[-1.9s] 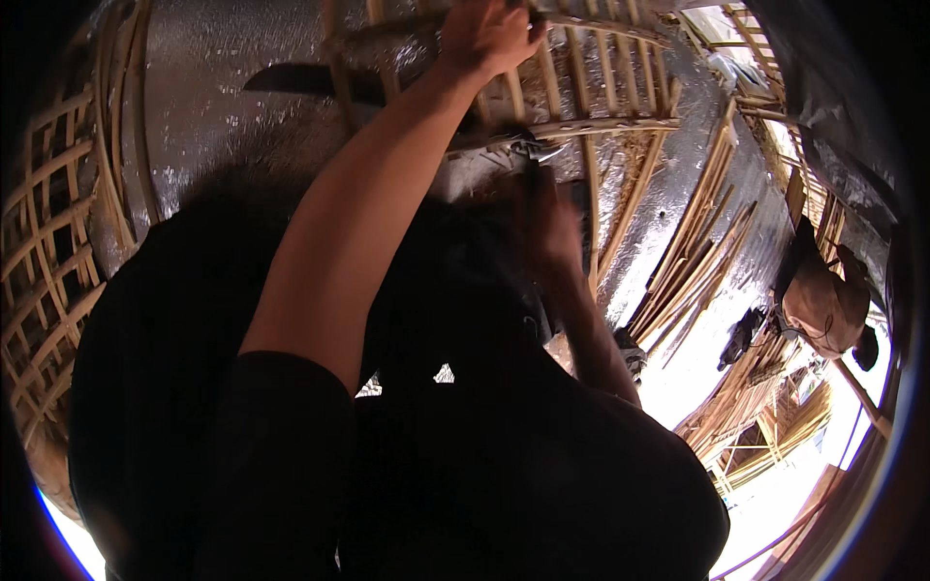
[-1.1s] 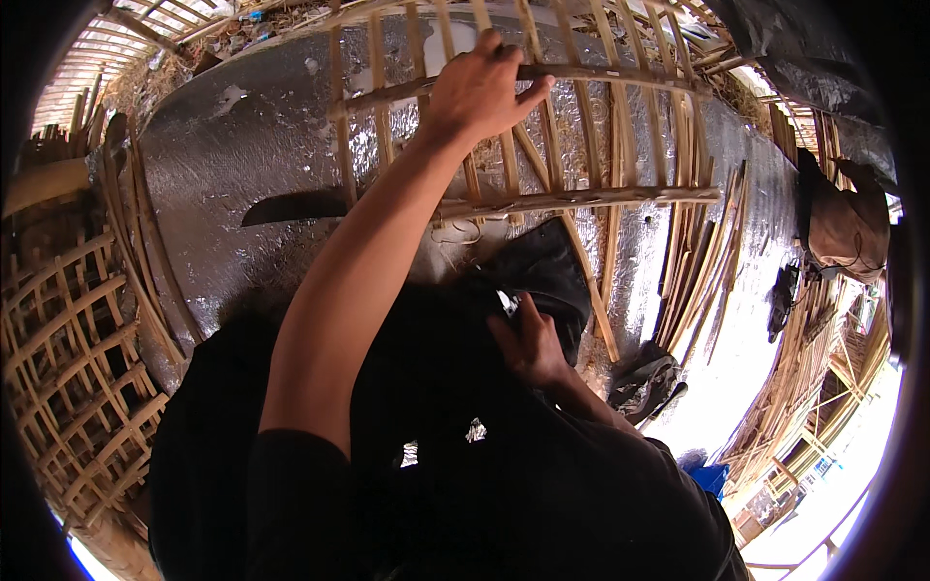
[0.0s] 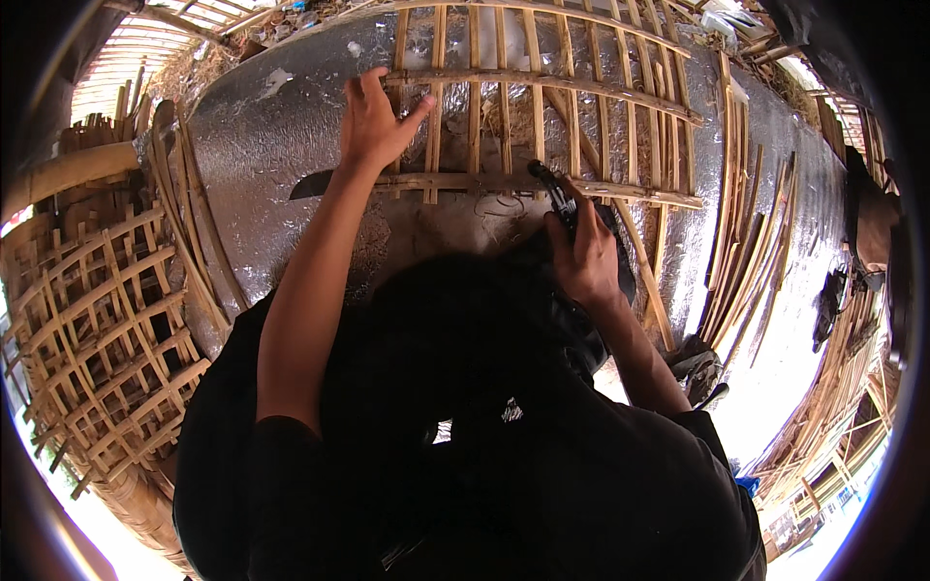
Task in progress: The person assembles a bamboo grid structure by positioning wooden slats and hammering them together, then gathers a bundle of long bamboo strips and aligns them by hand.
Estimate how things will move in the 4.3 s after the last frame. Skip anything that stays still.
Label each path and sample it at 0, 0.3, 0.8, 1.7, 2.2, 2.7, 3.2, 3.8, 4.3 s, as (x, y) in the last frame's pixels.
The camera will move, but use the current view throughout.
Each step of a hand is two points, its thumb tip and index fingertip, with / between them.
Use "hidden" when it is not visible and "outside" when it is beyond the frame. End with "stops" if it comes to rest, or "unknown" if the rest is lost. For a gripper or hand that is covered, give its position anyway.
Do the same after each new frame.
bamboo slat grid panel: (552, 65) (549, 61) (544, 62) (540, 66) (536, 64) (536, 56) (531, 53) (539, 49) (544, 51)
black claw hammer: (561, 200) (569, 198) (546, 196) (531, 184) (536, 185) (589, 211) (535, 210) (578, 227) (574, 224)
left hand: (427, 99)/(383, 69) (424, 92)/(386, 72) (423, 92)/(395, 70) (451, 201)/(429, 200) (458, 202)/(441, 189) (464, 201)/(451, 194) (462, 199)/(445, 195) (470, 201)/(448, 192) (463, 204)/(446, 184)
right hand: (551, 221)/(572, 178) (557, 227)/(571, 189) (527, 219)/(533, 227) (517, 207)/(530, 189) (530, 202)/(529, 209) (580, 218)/(556, 231) (533, 221)/(515, 236) (526, 227)/(514, 224) (502, 229)/(502, 227)

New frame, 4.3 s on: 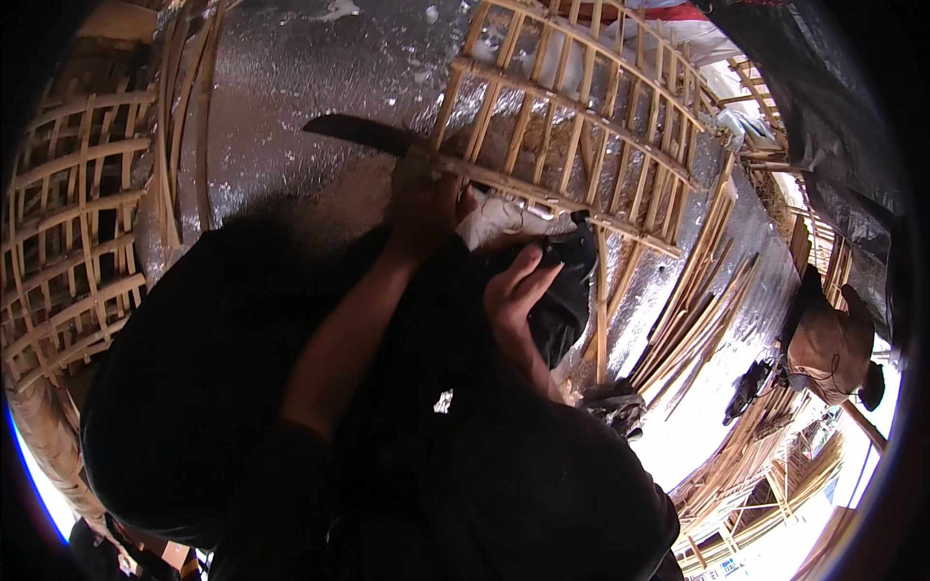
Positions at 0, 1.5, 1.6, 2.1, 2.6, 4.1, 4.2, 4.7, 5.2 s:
black claw hammer: (559, 250) (542, 183) (530, 169) (505, 157) (540, 166) (556, 208) (574, 219) (531, 229) (601, 258)
left hand: (456, 199)/(447, 175) (464, 196)/(452, 165) (462, 195)/(451, 165) (465, 193)/(450, 174) (477, 215)/(459, 197) (456, 113)/(436, 117) (453, 114)/(434, 119) (459, 114)/(439, 118) (461, 115)/(441, 119)
right hand: (496, 234)/(491, 232) (522, 203)/(539, 186) (513, 186)/(530, 167) (493, 177)/(509, 159) (519, 186)/(540, 171) (541, 224)/(568, 205) (541, 246)/(566, 231) (522, 239)/(535, 232) (566, 271)/(556, 251)

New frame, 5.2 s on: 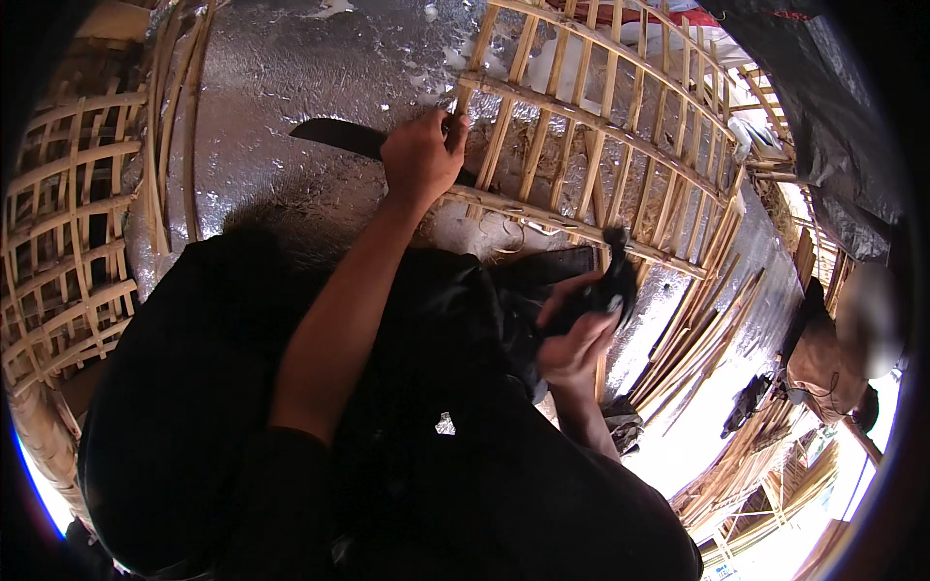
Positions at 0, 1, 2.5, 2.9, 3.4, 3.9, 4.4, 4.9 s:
bamboo slat grid panel: (610, 109) (617, 111) (608, 108) (605, 111) (590, 107) (597, 112) (596, 118) (597, 120)
black claw hammer: (610, 283) (533, 235) (565, 200) (562, 198) (530, 236) (551, 218) (552, 229) (569, 234)
left hand: (467, 121)/(446, 124) (462, 114)/(441, 119) (484, 227)/(510, 238) (492, 218)/(504, 241) stops
right hand: (572, 297)/(563, 273) (531, 253)/(542, 245) (538, 216)/(559, 212) (545, 209)/(561, 208) (537, 258)/(554, 233) (550, 246)/(563, 228) (550, 249)/(569, 224) (559, 255)/(573, 222)

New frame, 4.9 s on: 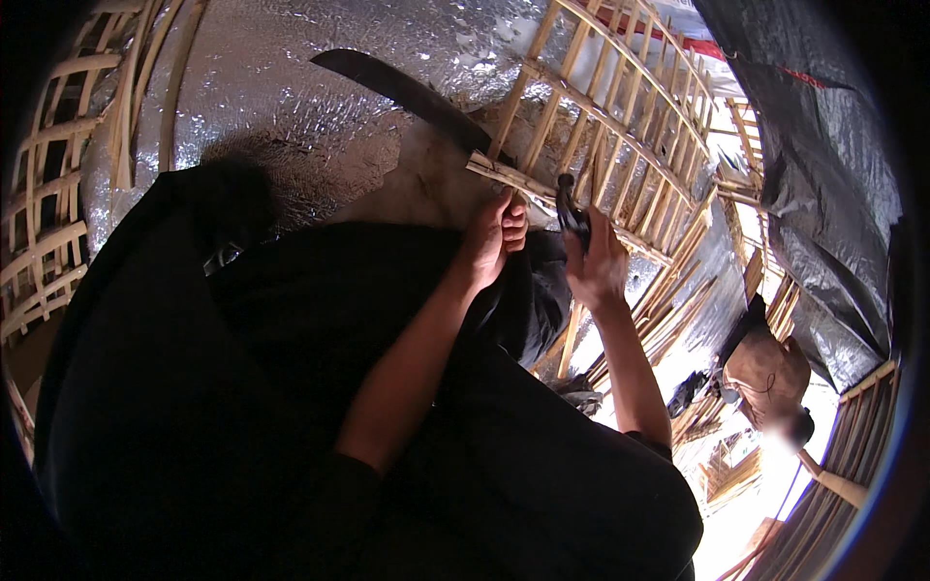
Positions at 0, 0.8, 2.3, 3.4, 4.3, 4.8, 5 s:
black claw hammer: (573, 215) (588, 205) (608, 229) (566, 184) (563, 183) (561, 218) (542, 214)
right hand: (559, 233)/(579, 205) (549, 222)/(561, 211) (570, 236)/(582, 219) (550, 192)/(570, 178) (552, 191)/(567, 182) (555, 227)/(568, 217) (545, 233)/(566, 214)

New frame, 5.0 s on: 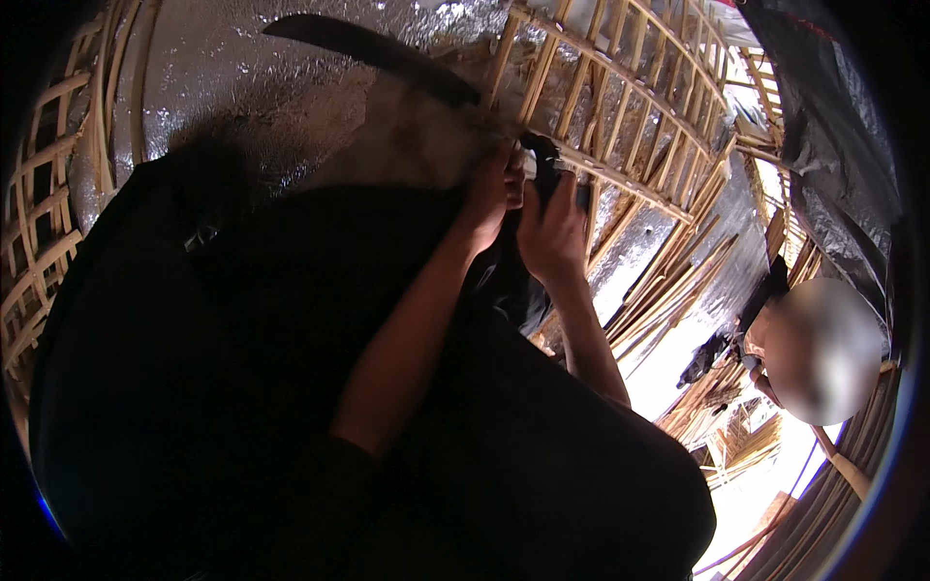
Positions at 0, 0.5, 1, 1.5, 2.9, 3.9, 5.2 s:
bamboo slat grid panel: (628, 70) (639, 78) (649, 83) (651, 84) (641, 78) (637, 76) (657, 83)
black claw hammer: (545, 171) (566, 176) (593, 147) (588, 148) (535, 184) (558, 167) (584, 166)
left hand: (510, 143)/(518, 180) (507, 142)/(516, 173) (494, 153)/(497, 182) (488, 141)/(481, 111) (491, 139)/(485, 128) (487, 137)/(485, 119) (478, 140)/(481, 122)
right hand: (548, 192)/(572, 171) (544, 191)/(575, 170) (549, 149)/(586, 138) (542, 149)/(582, 133) (523, 196)/(545, 169) (540, 178)/(568, 150) (554, 165)/(577, 149)

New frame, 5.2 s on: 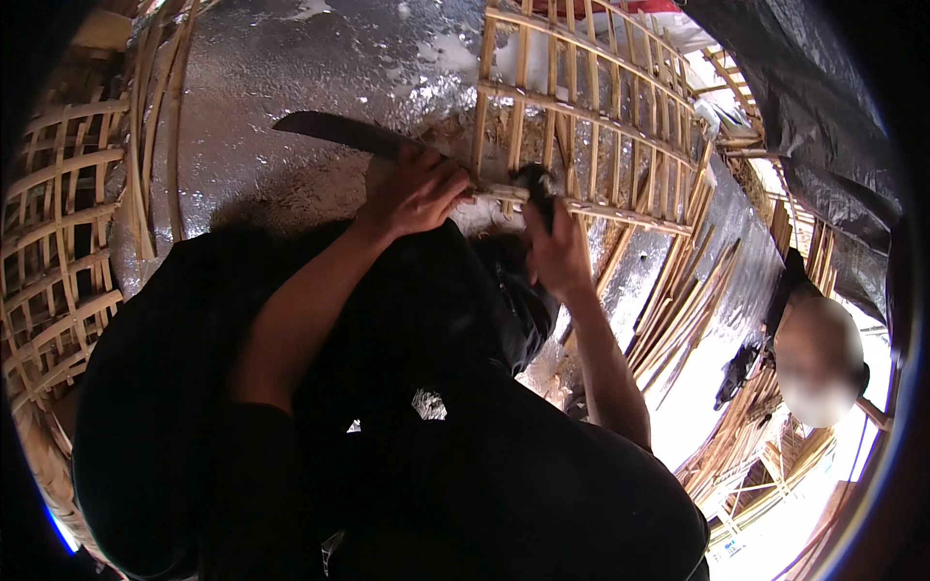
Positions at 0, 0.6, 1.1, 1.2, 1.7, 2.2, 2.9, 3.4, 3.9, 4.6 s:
bamboo slat grid panel: (599, 105) (582, 99) (602, 97) (610, 100) (612, 103) (618, 77) hidden hidden hidden hidden
black claw hammer: (541, 198) (596, 87) (612, 196) (601, 255) (583, 313) (583, 313) hidden hidden hidden hidden
left hand: (458, 197)/(456, 181) (463, 199)/(456, 182) (464, 188)/(459, 173) (473, 169)/(467, 157) (516, 132)/(512, 80) outside unknown
right hand: (524, 205)/(544, 187) (574, 84)/(581, 89) (591, 206)/(609, 193) (585, 262)/(601, 249) (600, 165)/(638, 160) (579, 126)/(648, 116) unknown

